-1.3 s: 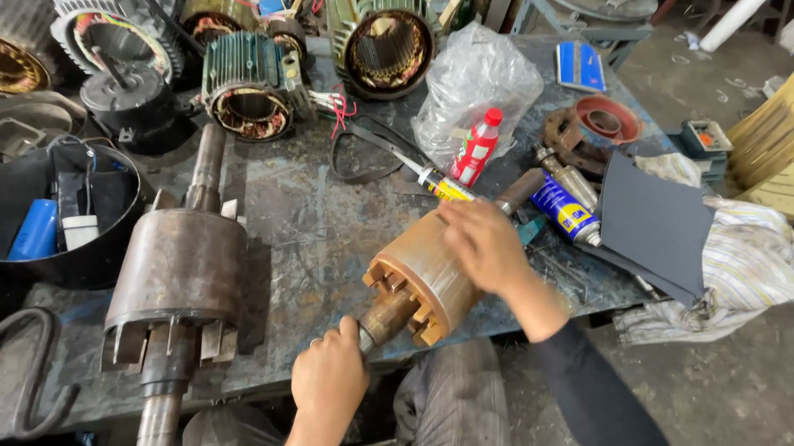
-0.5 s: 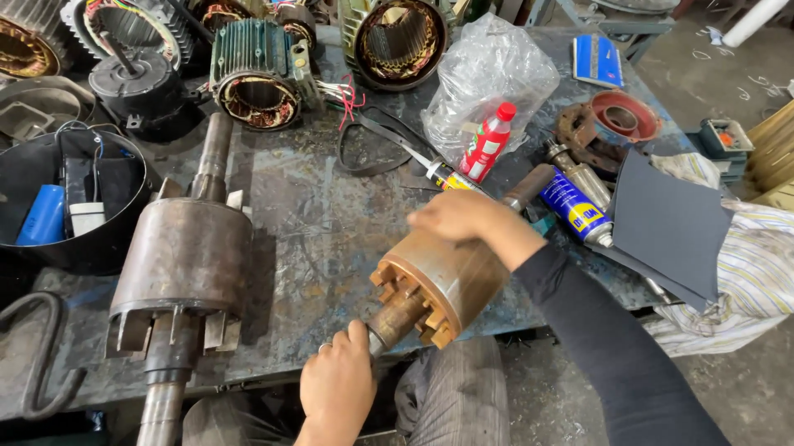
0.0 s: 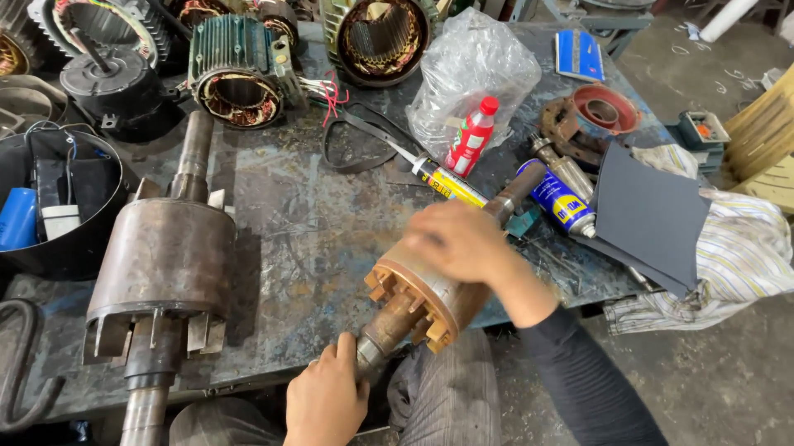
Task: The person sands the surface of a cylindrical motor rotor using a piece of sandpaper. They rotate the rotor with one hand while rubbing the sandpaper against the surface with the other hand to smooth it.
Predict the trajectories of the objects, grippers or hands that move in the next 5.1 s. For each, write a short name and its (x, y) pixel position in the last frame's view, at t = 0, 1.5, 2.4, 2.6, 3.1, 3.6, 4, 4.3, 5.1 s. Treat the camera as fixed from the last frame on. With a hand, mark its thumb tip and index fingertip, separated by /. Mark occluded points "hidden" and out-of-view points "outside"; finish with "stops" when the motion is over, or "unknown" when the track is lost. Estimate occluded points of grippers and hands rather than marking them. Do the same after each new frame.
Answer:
rusty orange motor rotor with shaft: (434, 279) (431, 239) (440, 236) (430, 241) (425, 242) (415, 231) (420, 233) (432, 232) (435, 256)
small piece of sandpaper: hidden hidden hidden (476, 212) hidden hidden hidden hidden (439, 204)
left hand: (365, 384)/(350, 355) (334, 312)/(345, 297) (350, 302)/(343, 284) (350, 306)/(346, 284) (353, 306)/(345, 285) (358, 299)/(342, 274) (364, 300)/(344, 276) (360, 301)/(346, 281) (350, 310)/(346, 295)
right hand: (407, 237)/(407, 230) (460, 266)/(474, 233) (361, 275)/(378, 221) (456, 207)/(450, 180) (457, 236)/(466, 196) (457, 229)/(457, 190) (417, 259)/(425, 216) (376, 231)/(383, 203) (413, 209)/(421, 191)

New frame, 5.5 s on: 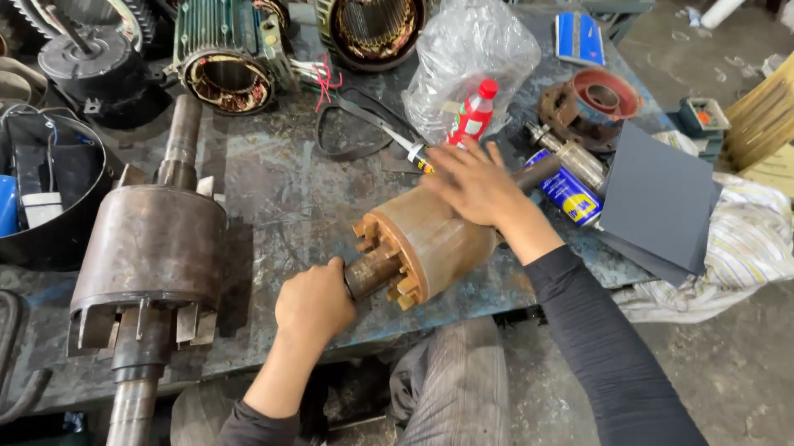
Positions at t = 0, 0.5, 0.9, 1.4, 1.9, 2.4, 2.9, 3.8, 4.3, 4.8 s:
rusty orange motor rotor with shaft: (428, 242) (431, 242) (428, 240) (427, 241) (429, 241) (423, 243) (424, 230) (426, 222) (414, 211) (407, 204)
small piece of sandpaper: hidden hidden hidden (463, 202) (465, 201) hidden hidden hidden (393, 273) (384, 253)
left hand: (344, 299)/(336, 280) (345, 303)/(338, 279) (347, 302)/(337, 282) (342, 299)/(338, 282) (344, 301)/(339, 282) (348, 303)/(339, 278) (345, 294)/(338, 278) (340, 297)/(338, 268) (351, 287)/(332, 261) (340, 282)/(322, 262)
right hand: (422, 187)/(427, 154) (426, 193)/(432, 142) (421, 200)/(420, 146) (434, 185)/(440, 138) (431, 179)/(440, 138) (421, 222)/(417, 164) (422, 237)/(443, 174) (377, 296)/(414, 242) (367, 293)/(381, 237) (364, 258)/(394, 214)

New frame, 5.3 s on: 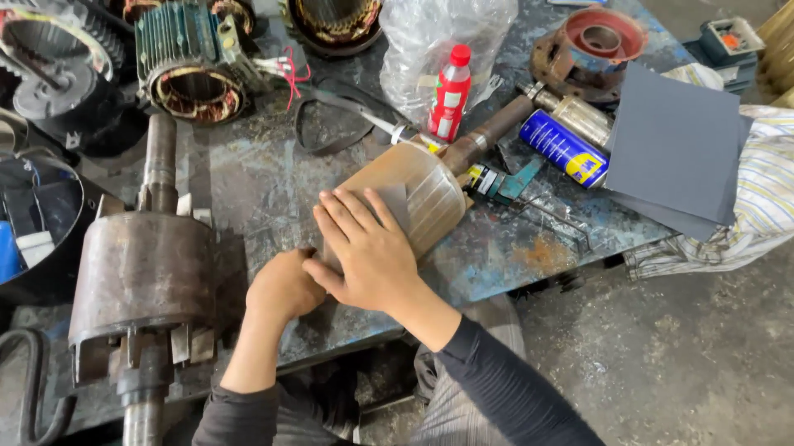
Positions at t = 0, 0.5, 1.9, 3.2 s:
rusty orange motor rotor with shaft: (397, 204) (426, 226) (419, 242) (412, 239)
left hand: (331, 284)/(317, 268) (342, 303)/(330, 297) (348, 313)/(339, 311) (357, 326)/(345, 315)
right hand: (303, 266)/(315, 210) (320, 274)/(352, 246) (407, 178)/(411, 148) (378, 221)/(369, 194)

